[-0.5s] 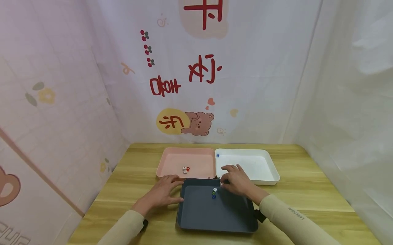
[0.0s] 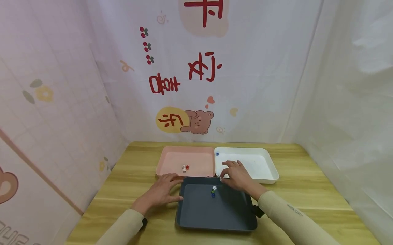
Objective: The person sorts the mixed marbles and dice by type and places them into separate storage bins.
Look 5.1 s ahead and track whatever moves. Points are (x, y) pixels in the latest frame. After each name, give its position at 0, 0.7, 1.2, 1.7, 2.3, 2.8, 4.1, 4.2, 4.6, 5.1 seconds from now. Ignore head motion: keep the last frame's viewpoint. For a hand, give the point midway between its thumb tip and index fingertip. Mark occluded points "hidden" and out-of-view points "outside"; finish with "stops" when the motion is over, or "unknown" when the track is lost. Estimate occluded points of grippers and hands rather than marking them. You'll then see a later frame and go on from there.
white die: (222, 179) (216, 172) (212, 168) (206, 170) hidden hidden hidden hidden hidden hidden
right hand: (222, 181) (217, 173) (213, 170) (206, 171) (203, 172) (207, 171) (213, 196) (214, 196) (214, 197) (213, 192)

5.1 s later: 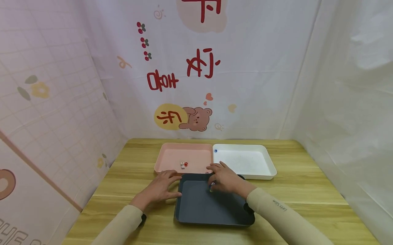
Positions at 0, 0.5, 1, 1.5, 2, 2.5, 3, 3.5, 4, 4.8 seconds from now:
blue marble: (212, 186) (220, 173) (239, 165) (250, 165) (250, 168) (252, 172) hidden hidden hidden hidden
right hand: (211, 189) (221, 175) (240, 165) (252, 166) (252, 169) (251, 166) (245, 165) (236, 162) (217, 168) (210, 190)

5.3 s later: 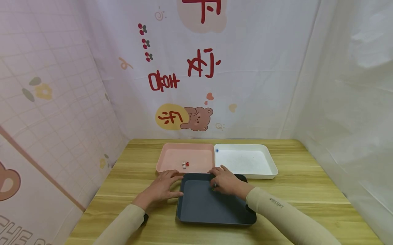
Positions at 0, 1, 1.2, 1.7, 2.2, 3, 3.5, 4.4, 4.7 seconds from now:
yellow-green marble: (213, 189) (211, 183) (212, 182) (214, 177) (216, 175) (223, 171) (232, 168) (242, 168) (242, 168)
right hand: (213, 191) (212, 185) (212, 183) (215, 179) (217, 178) (224, 173) (233, 170) (244, 170) (245, 170)

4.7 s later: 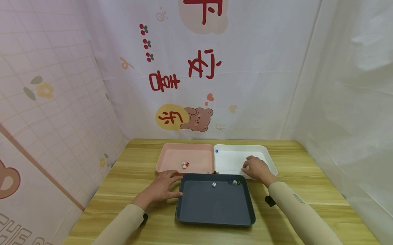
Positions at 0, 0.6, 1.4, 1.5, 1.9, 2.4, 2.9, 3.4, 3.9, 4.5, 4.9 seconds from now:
white die: (214, 184) (214, 184) (214, 184) (214, 184) (214, 184) (214, 185) (213, 184) (212, 173) (211, 167) (209, 169) (210, 171)
right hand: (245, 171) (242, 169) (218, 175) (216, 177) (215, 186) (215, 187) (214, 187) (212, 175) (212, 168) (209, 167) (213, 164)

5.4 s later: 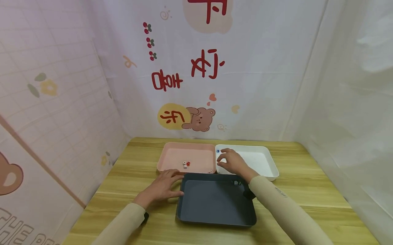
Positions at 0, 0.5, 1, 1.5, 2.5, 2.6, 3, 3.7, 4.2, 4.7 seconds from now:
teal glass marble: (232, 182) (232, 182) (232, 182) (232, 182) (232, 182) (232, 182) (231, 183) (230, 180) (231, 176) (235, 173)
right hand: (218, 164) (226, 168) (232, 175) (233, 183) (234, 186) (233, 186) (232, 186) (229, 183) (230, 178) (233, 174)

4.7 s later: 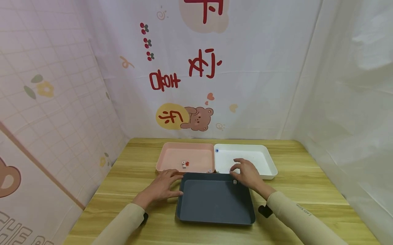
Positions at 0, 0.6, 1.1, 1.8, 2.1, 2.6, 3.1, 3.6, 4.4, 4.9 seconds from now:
teal glass marble: (231, 171) (238, 167) (245, 165) (253, 167) (265, 172) (265, 172) (265, 172) (265, 172) hidden hidden
white die: (235, 182) (235, 182) (235, 182) (235, 182) (235, 182) (235, 182) (235, 182) (235, 182) (234, 183) (224, 174)
right hand: (232, 173) (239, 168) (247, 166) (256, 165) (256, 164) (249, 166) (238, 177) (236, 184) (236, 186) (225, 177)

